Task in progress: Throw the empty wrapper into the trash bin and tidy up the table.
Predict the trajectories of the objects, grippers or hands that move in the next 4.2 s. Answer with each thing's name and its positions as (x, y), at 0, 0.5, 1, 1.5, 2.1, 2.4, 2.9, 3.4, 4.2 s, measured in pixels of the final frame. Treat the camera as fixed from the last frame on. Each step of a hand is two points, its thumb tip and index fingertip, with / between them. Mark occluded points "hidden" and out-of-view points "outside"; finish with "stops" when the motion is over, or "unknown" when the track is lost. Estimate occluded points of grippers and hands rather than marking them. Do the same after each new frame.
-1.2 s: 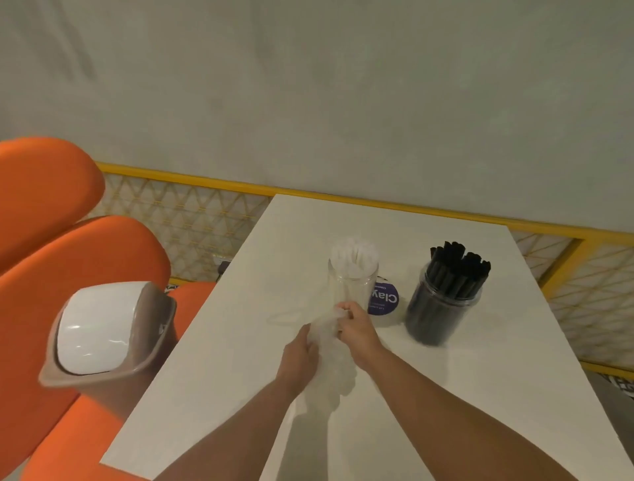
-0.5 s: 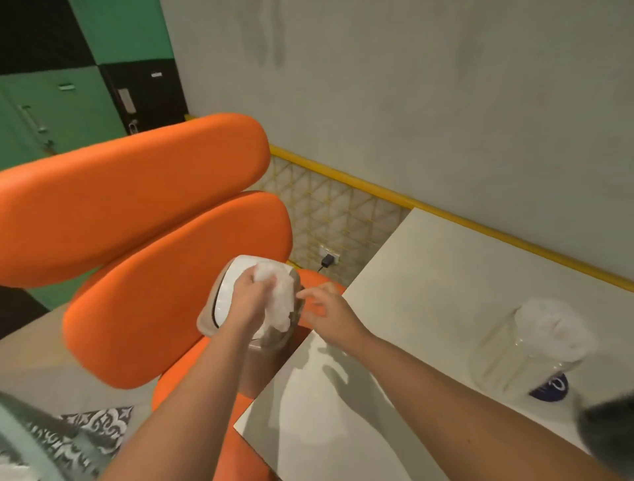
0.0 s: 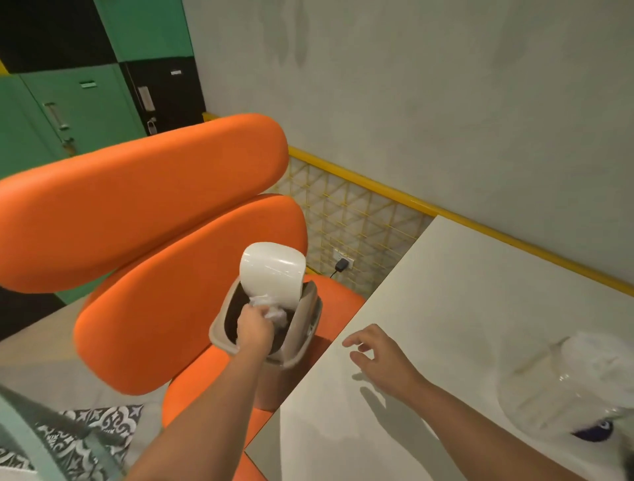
white swing lid of trash bin: (271, 273) (261, 304) (261, 304) (261, 304) hidden hidden hidden hidden hidden
clear jar of white straws: (567, 387) (567, 387) (567, 387) (584, 373) (587, 293) (581, 298) (588, 299) stops
left hand: (263, 318)/(266, 316) (303, 301)/(306, 296) (545, 377)/(523, 302) (585, 397)/(563, 333) (591, 309)/(571, 269) (593, 315)/(571, 274) (579, 312)/(564, 272) outside outside
right hand: (352, 348)/(341, 344) (391, 334)/(385, 317) (541, 359)/(606, 288) (586, 351)/(589, 335) (624, 239)/(603, 263) (617, 252)/(607, 273) outside outside outside

